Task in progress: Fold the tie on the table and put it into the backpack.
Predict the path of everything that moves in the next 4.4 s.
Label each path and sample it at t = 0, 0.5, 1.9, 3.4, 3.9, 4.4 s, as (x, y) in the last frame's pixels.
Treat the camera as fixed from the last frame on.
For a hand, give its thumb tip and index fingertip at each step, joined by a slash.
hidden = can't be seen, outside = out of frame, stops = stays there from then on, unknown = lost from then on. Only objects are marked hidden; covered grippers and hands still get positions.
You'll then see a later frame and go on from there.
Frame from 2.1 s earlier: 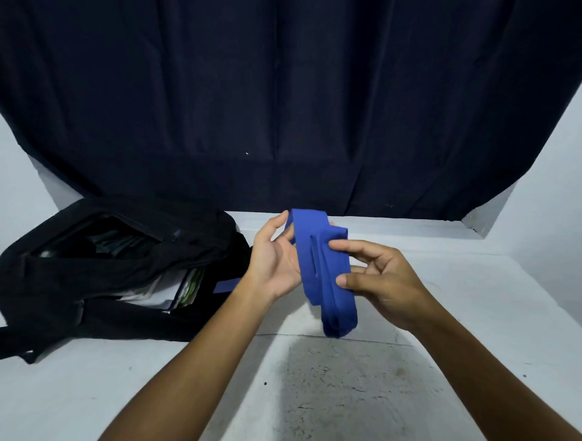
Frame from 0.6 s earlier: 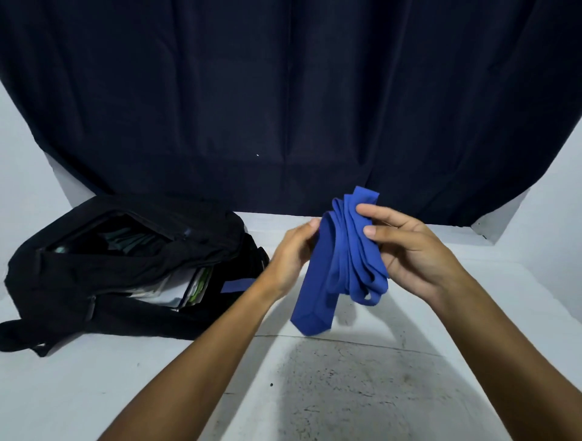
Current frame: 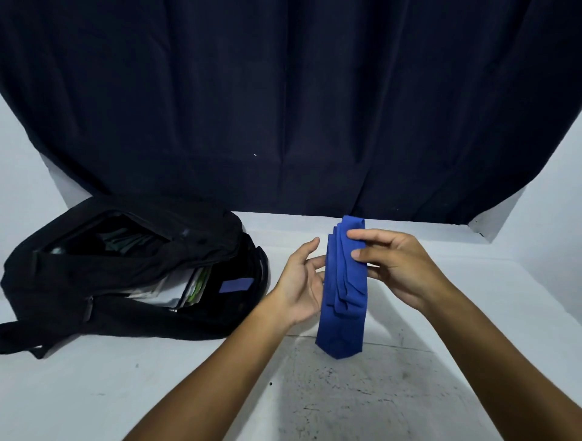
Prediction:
blue necktie: (344, 284) (336, 286) (328, 314) (301, 314) (145, 289) (109, 233)
black backpack: (133, 269) (133, 269) (133, 269) (133, 269) (83, 273) (66, 263)
left hand: (323, 241)/(349, 256) (347, 284)/(348, 254) (294, 262)/(335, 273) (315, 325)/(314, 284) (113, 218)/(114, 206) (127, 190)/(127, 193)
right hand: (351, 255)/(345, 234) (347, 262)/(342, 248) (337, 302)/(328, 277) (301, 311)/(293, 287) (147, 300)/(152, 252) (88, 235)/(141, 216)

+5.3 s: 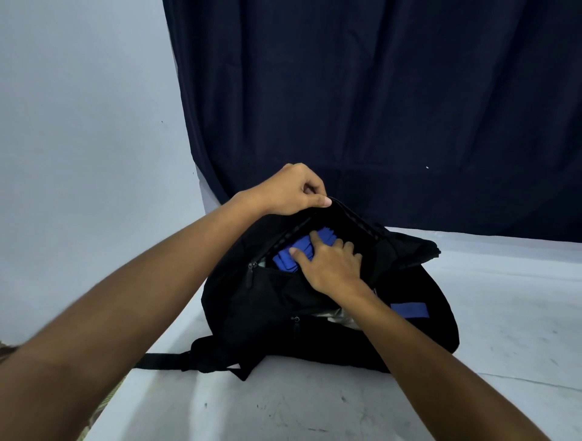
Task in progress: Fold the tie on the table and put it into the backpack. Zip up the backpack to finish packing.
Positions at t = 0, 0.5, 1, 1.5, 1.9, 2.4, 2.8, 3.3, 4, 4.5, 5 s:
blue necktie: (302, 248) (304, 265) (304, 265) (314, 272) (313, 270) (293, 265) (303, 264) (316, 271) (316, 271) hidden hidden
left hand: (331, 200)/(328, 205) (316, 218)/(315, 221) (230, 286)/(248, 260) (245, 275)/(255, 253) (288, 301)/(294, 230) (285, 298)/(287, 229) (285, 298)/(286, 230) (247, 307)/(256, 244) (241, 276)/(250, 258) (237, 278)/(244, 259) (262, 322)/(270, 297)
right hand: (293, 246)/(316, 228) (274, 287)/(284, 291) (242, 280)/(252, 287) (322, 301)/(324, 292) (318, 303)/(318, 280) (302, 270)/(309, 267) (306, 267)/(311, 254) (251, 289)/(272, 296) (267, 276)/(273, 282) (400, 293)/(405, 294) (285, 328)/(302, 333)

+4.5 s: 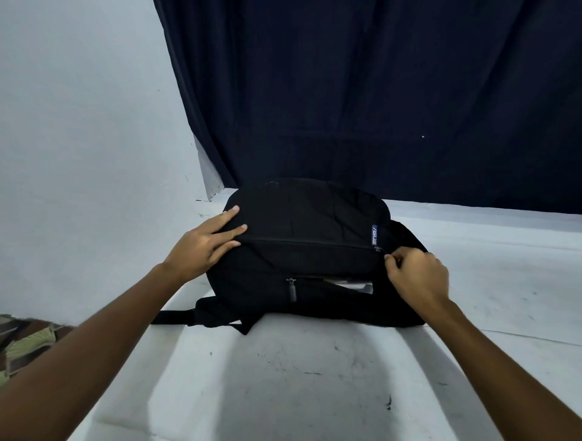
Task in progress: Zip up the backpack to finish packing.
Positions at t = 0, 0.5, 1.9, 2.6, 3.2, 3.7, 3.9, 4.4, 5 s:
black backpack: (314, 253) (322, 254) (339, 261) (322, 318) (327, 330) (315, 340) (308, 336) (288, 333) (281, 336)
left hand: (238, 241)/(244, 224) (262, 280)/(269, 258) (380, 325)/(376, 328) (199, 414)/(212, 404) (353, 420)/(325, 423) (410, 388)/(349, 342) (370, 366)/(348, 369) (365, 372)/(357, 390) (308, 318)/(247, 259)
right hand: (391, 254)/(396, 256) (283, 287)/(299, 291) (418, 333)/(429, 333) (403, 358)/(421, 364) (406, 344)/(421, 346) (380, 347)/(398, 352) (384, 340)/(400, 344) (350, 270)/(356, 271) (266, 232)/(259, 202)

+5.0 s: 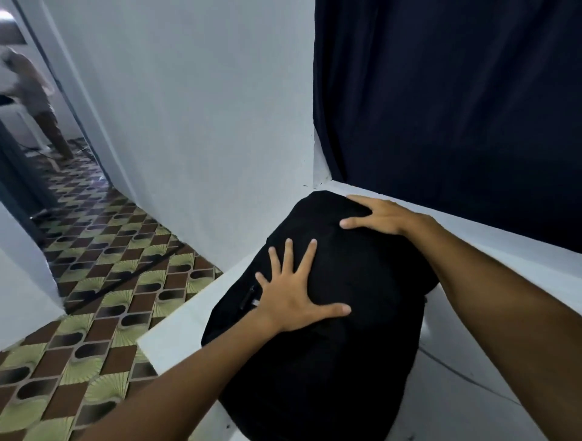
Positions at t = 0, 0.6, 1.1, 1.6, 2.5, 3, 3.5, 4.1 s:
black backpack: (323, 318) (314, 313) (333, 318) (399, 337) (435, 368) (490, 318) (573, 224) (568, 229)
left hand: (349, 312)/(314, 241) (330, 267)/(343, 236) (357, 348)/(344, 291) (357, 249)/(370, 263) (421, 258)/(408, 259) (457, 236)/(436, 195) (531, 198)/(496, 123) (528, 212)/(556, 145)
right hand: (338, 223)/(346, 197) (376, 244)/(409, 242) (372, 247)/(379, 240) (447, 302)/(493, 348) (551, 309)/(576, 323) outside outside outside

